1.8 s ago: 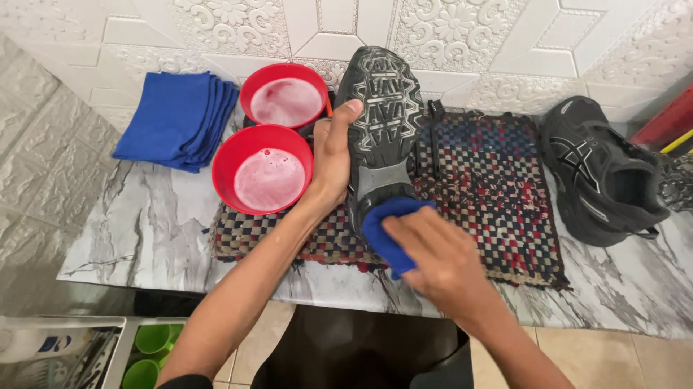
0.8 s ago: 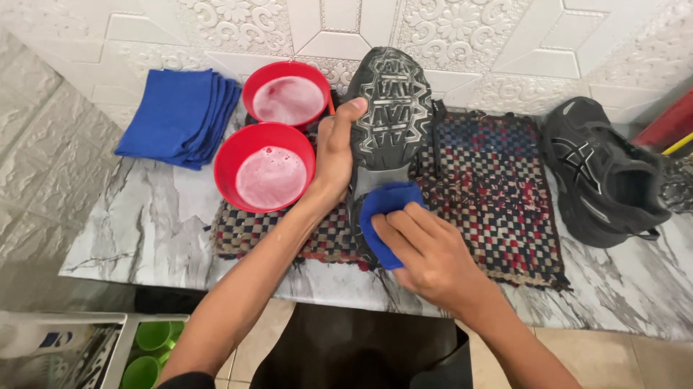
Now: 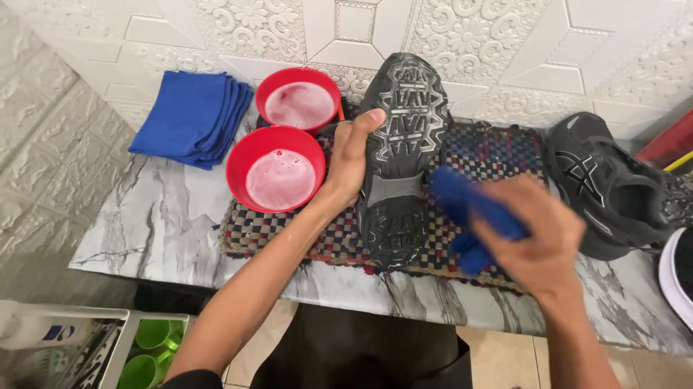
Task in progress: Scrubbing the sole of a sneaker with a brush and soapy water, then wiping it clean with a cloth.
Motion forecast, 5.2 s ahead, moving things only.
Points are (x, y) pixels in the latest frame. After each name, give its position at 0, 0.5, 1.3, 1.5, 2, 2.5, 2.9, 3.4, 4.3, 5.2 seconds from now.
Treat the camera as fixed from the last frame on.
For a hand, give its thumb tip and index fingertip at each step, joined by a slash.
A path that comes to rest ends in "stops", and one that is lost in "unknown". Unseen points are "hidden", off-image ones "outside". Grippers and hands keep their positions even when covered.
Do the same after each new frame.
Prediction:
crumpled blue cloth: (476, 216) (432, 282) (479, 252) (454, 187) (468, 264) (475, 220) (483, 219) stops
small black scrubbing brush: (445, 145) (445, 145) (445, 145) (445, 145) (445, 145) (445, 145) (445, 145) (446, 131) (467, 125) (283, 141)
left hand: (379, 113)/(362, 141) (368, 109)/(376, 118) (366, 110)/(376, 117) (364, 112)/(370, 119) (361, 107)/(372, 114) (363, 110)/(377, 103) (358, 97)/(369, 120) (360, 97)/(372, 121) (366, 98)/(378, 121) (372, 103)/(391, 103)
right hand: (470, 214)/(473, 192) (432, 286)/(414, 258) (482, 243)/(462, 218) (453, 224)/(450, 183) (476, 253)/(461, 232) (438, 208)/(438, 186) (462, 120)/(464, 119) (442, 141)/(453, 147) (463, 132)/(473, 125) (351, 154)/(354, 110)

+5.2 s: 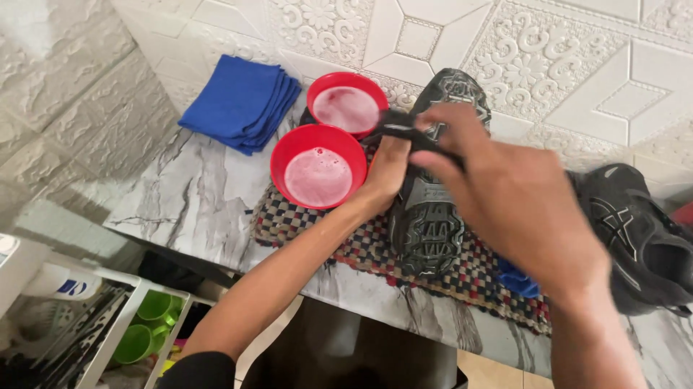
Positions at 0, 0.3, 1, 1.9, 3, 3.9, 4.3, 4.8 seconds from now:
black sneaker with treaded sole: (435, 178) (439, 163) (438, 171) (448, 175) stops
small black scrubbing brush: (431, 144) (322, 169) (337, 150) (469, 219) (473, 215) (493, 178) (513, 161) (451, 225)
left hand: (430, 120)/(445, 123) (379, 158)/(381, 170) (432, 121)/(412, 143) (432, 127)/(436, 145) (434, 125)/(421, 153) (433, 126)/(426, 148) (431, 128)/(434, 152) (429, 126)/(430, 147)
right hand: (417, 166)/(426, 125) (407, 158)/(414, 123) (389, 165)/(364, 136) (423, 237)/(457, 232) (418, 218)/(424, 220) (416, 204)/(478, 190) (420, 203)/(485, 203) (394, 241)/(452, 239)

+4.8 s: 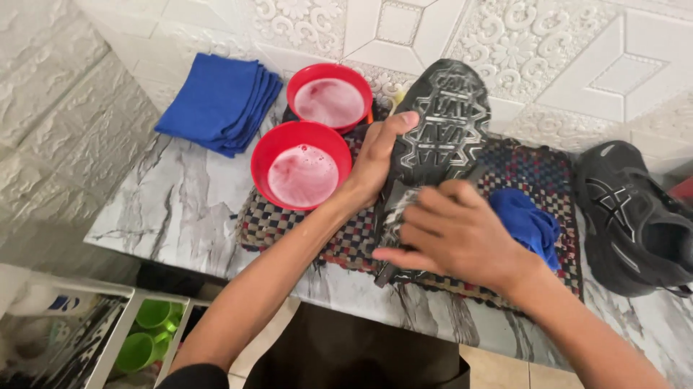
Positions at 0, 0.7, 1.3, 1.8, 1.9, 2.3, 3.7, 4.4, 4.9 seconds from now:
small black scrubbing brush: (428, 227) (491, 139) (528, 84) (287, 165) (289, 166) (442, 144) (449, 192) (454, 182) (457, 182)
left hand: (412, 115)/(415, 137) (402, 101)/(411, 123) (409, 105)/(406, 140) (370, 167)/(354, 166) (399, 153)/(385, 151) (414, 117)/(422, 135) (417, 120)/(417, 148) (417, 116)/(419, 142) (414, 113)/(428, 132)
right hand: (382, 237)/(441, 233) (482, 151)/(493, 151) (532, 105)/(530, 95) (359, 168)/(327, 156) (372, 157)/(334, 146) (458, 143)/(459, 136) (404, 221)/(466, 198) (408, 223)/(455, 192) (398, 231)/(446, 205)

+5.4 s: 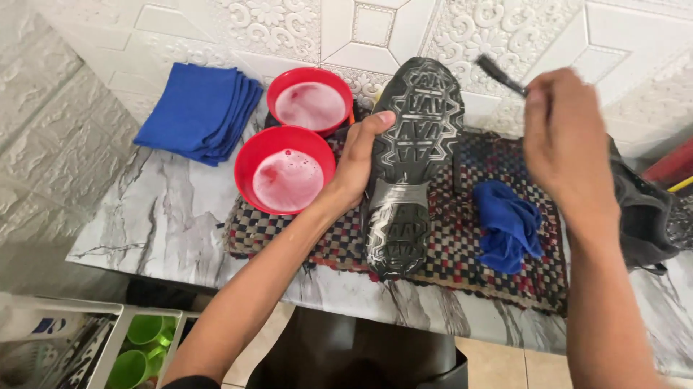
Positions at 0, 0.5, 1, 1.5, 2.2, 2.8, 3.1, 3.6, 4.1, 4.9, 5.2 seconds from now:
crumpled blue cloth: (507, 225) (507, 225) (507, 225) (416, 248) (400, 248) (404, 233) (447, 294) (412, 273) (415, 245) (457, 241) (411, 262)
small black scrubbing brush: (520, 91) (506, 111) (491, 135) (472, 163) stops
right hand: (530, 97)/(527, 98) (459, 153)/(460, 135) (481, 191)/(502, 172) (421, 267)/(429, 235) (387, 282)/(387, 248) (385, 272)/(389, 255) (459, 291)/(453, 265) (399, 306)/(408, 293) (421, 296)/(396, 252) (453, 273)/(467, 250) (427, 299)/(423, 275)

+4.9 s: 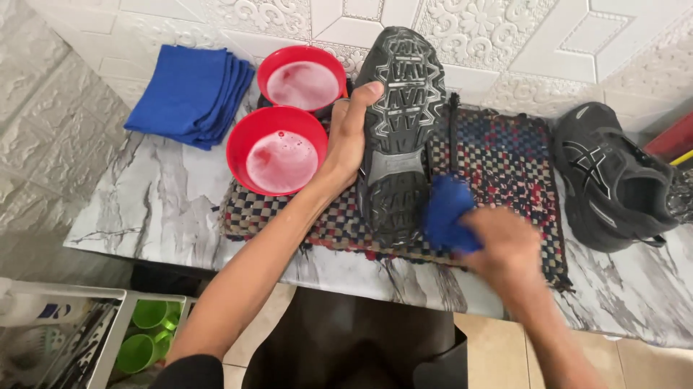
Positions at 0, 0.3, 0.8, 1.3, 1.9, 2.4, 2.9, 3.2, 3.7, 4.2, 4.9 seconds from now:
black sneaker with treaded sole: (398, 136) (390, 135) (389, 136) (394, 142) (404, 142) (415, 145) (410, 152) (407, 154) (417, 152) (405, 149) (415, 147)
crumpled blue cloth: (449, 216) (400, 238) (443, 210) (416, 268) (384, 251) (388, 201) (571, 123) (465, 120) (454, 142) (458, 134) (456, 151)
left hand: (378, 87)/(383, 118) (371, 78)/(377, 109) (360, 84)/(366, 96) (370, 91)/(380, 97) (389, 85)/(398, 115) (407, 108)/(417, 134) (367, 89)/(380, 69) (374, 89)/(410, 103) (385, 103)/(412, 142) (362, 97)/(393, 128) (377, 93)/(390, 139)
right hand: (448, 250)/(461, 227) (422, 276)/(417, 253) (447, 252)/(461, 238) (416, 267)/(439, 263) (393, 273)/(405, 257) (401, 241)/(397, 222) (602, 130)/(599, 89) (438, 158)/(431, 132) (436, 162)/(434, 139) (427, 164)/(407, 141) (472, 155)/(455, 135)

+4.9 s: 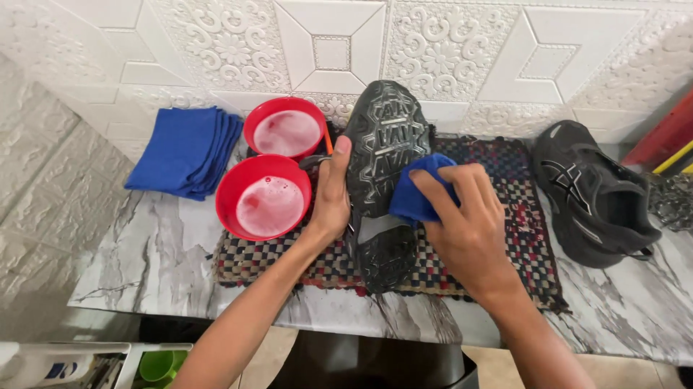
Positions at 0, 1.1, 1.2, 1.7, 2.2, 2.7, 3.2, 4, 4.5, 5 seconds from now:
black sneaker with treaded sole: (386, 187) (382, 186) (385, 187) (379, 187) (383, 195) (382, 192) (391, 200) (392, 200) (391, 206) (372, 200)
crumpled blue cloth: (422, 188) (412, 183) (418, 192) (420, 204) (424, 179) (428, 167) (419, 160) (461, 119) (421, 117) (385, 127)
left hand: (344, 142)/(362, 181) (357, 151)/(343, 199) (353, 150)/(341, 197) (344, 146)/(345, 185) (358, 164)/(350, 190) (357, 163)/(357, 183) (368, 177)/(354, 198) (371, 182)/(350, 199) (371, 197)/(392, 175) (346, 175)/(372, 168)
right hand: (439, 191)/(418, 174) (418, 197)/(389, 181) (406, 206)/(380, 197) (426, 204)/(434, 178) (426, 182)/(434, 181) (454, 175)/(441, 166) (433, 167)/(434, 167) (437, 122)/(470, 80) (388, 134)/(406, 104) (367, 166)/(365, 110)

